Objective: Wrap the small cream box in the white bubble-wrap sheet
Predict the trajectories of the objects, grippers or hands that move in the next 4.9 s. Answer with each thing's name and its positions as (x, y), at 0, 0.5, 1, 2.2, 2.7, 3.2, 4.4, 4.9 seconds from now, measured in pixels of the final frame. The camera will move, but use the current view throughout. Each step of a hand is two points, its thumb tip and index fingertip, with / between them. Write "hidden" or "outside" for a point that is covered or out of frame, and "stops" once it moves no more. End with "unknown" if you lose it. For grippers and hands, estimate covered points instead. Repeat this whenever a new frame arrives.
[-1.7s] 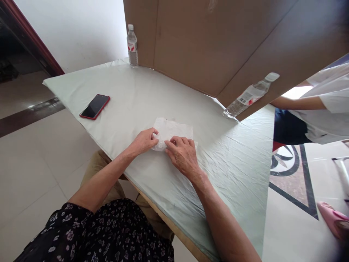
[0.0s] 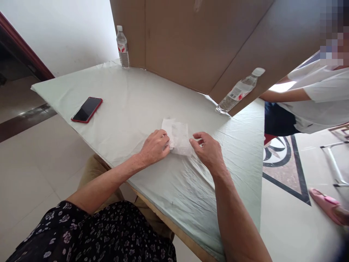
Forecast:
white bubble-wrap sheet: (176, 138) (176, 137) (172, 133) (170, 134) (170, 133) (171, 136) (171, 146) (169, 145)
left hand: (166, 145)/(168, 144) (167, 146)/(168, 145) (168, 146)/(169, 146) (168, 145)/(175, 136) (168, 144)/(174, 140) (167, 143)/(167, 131) (168, 152)/(172, 143) (168, 148)/(173, 141)
right hand: (191, 140)/(191, 138) (179, 143)/(188, 133) (172, 137)/(180, 127) (174, 134)/(169, 128) (171, 129)/(175, 126) (171, 128)/(170, 128) (174, 142)/(171, 145) (168, 147)/(169, 141)

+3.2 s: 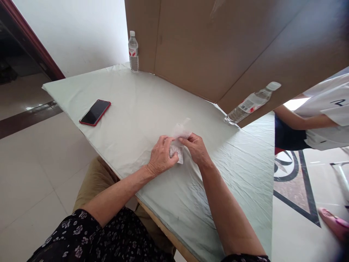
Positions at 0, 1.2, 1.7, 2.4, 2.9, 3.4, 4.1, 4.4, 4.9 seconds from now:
white bubble-wrap sheet: (178, 146) (177, 156) (176, 155) (175, 159) (175, 158) (171, 156) (177, 153) stops
left hand: (173, 153)/(174, 140) (174, 163)/(178, 153) (175, 159)/(181, 151) (174, 160)/(179, 152) (174, 158)/(178, 152) (173, 150)/(174, 150) (172, 149)/(172, 138) (171, 159)/(173, 138) (170, 159)/(173, 139)
right hand: (179, 138)/(177, 138) (181, 152)/(177, 155) (175, 158)/(176, 150) (181, 155)/(177, 152) (179, 144)/(178, 145) (176, 157)/(172, 155) (176, 158)/(180, 143) (175, 161)/(183, 142) (176, 160)/(179, 146)

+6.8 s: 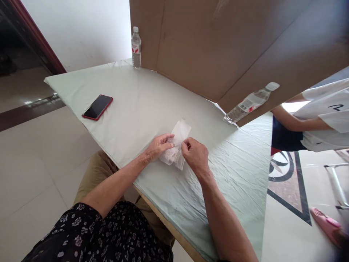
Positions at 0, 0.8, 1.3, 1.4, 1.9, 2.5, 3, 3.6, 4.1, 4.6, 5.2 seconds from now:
small cream box with red logo: (171, 155) (177, 147) (177, 147) (177, 147) (177, 147) (187, 144) (218, 151) (218, 151) (218, 151) (185, 145) (175, 147)
left hand: (175, 144)/(176, 137) (157, 136)/(158, 137) (172, 145)/(175, 134) (170, 144)/(174, 136) (162, 136)/(159, 144) (158, 147)/(160, 137) (158, 147)/(160, 137) (160, 143)/(165, 134) (162, 157)/(169, 140) stops
right hand: (183, 143)/(184, 147) (198, 141)/(198, 142) (190, 140)/(190, 136) (185, 142)/(187, 138) (173, 177)/(167, 174) (184, 148)/(185, 139) (203, 144)/(207, 134) (174, 157)/(179, 142) (207, 151)/(207, 142) (180, 147)/(181, 136) (176, 152)/(173, 140)

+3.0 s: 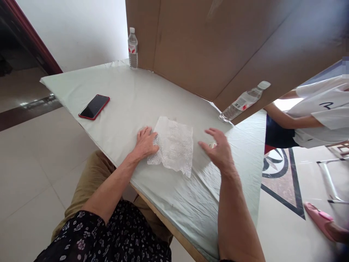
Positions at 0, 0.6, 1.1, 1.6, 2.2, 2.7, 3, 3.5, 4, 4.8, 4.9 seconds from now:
small cream box with red logo: (212, 146) (212, 146) (213, 147) (181, 142) (172, 145) (172, 145) (172, 145) (174, 144) (172, 146) (169, 147) (169, 147)
white bubble-wrap sheet: (173, 146) (173, 146) (173, 146) (173, 146) (173, 146) (172, 144) (174, 138) stops
left hand: (155, 146)/(157, 135) (157, 141)/(162, 132) (159, 155)/(166, 138) (160, 155)/(166, 137) (159, 155)/(167, 137) (159, 152)/(166, 136) (167, 154)/(169, 138) (171, 141)/(168, 142) stops
right hand: (199, 142)/(203, 131) (171, 155)/(176, 141) (203, 148)/(203, 139) (177, 145)/(178, 134) (173, 150)/(170, 139) (170, 170)/(168, 167) (178, 153)/(174, 154) (177, 142)/(178, 145) (178, 142)/(177, 145) (173, 146)/(171, 147) (172, 147)/(170, 147)

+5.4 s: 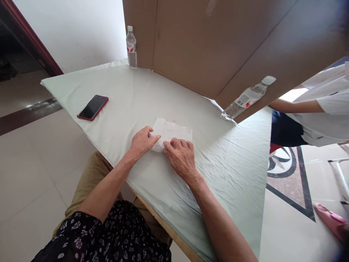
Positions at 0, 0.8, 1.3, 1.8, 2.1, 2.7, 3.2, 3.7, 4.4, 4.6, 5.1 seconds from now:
white bubble-wrap sheet: (172, 135) (174, 135) (178, 136) (179, 141) (179, 140) (176, 136) (172, 133) (173, 136) (174, 136) (173, 141) (169, 149)
left hand: (157, 136)/(153, 133) (158, 142)/(155, 142) (165, 146)/(170, 145) (168, 147)/(171, 147) (168, 147)/(171, 148) (169, 147)/(172, 147) (170, 146)/(171, 143) (169, 146)/(172, 144) (170, 147)/(173, 138) (170, 147)/(169, 130) (165, 151)/(171, 143)
right hand: (167, 149)/(165, 145) (167, 148)/(165, 145) (170, 151)/(168, 140) (187, 144)/(188, 138) (183, 146)/(193, 140) (176, 139)/(187, 128) (175, 150)/(174, 132) (179, 134)/(184, 132) (174, 128)/(174, 129) (175, 137)/(173, 140) (174, 154)/(167, 147)

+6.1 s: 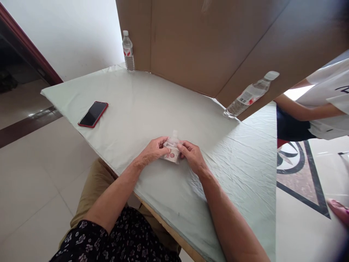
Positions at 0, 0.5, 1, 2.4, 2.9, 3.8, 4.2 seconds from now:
small cream box with red logo: (172, 154) (172, 153) (171, 152) (173, 146) (174, 149) (181, 157) (180, 154)
white bubble-wrap sheet: (172, 150) (172, 151) (171, 151) (173, 146) (174, 149) (185, 155) (182, 149)
left hand: (171, 152)/(176, 142) (171, 149)/(174, 142) (170, 145)/(174, 146) (167, 151)/(166, 132) (168, 153)/(169, 134) (179, 165)/(182, 142) (178, 161)/(179, 138)
right hand: (176, 144)/(173, 145) (176, 141)/(173, 144) (174, 144)/(171, 143) (171, 154)/(178, 135) (178, 148)/(179, 144) (201, 137)/(198, 137) (188, 140)/(186, 144)

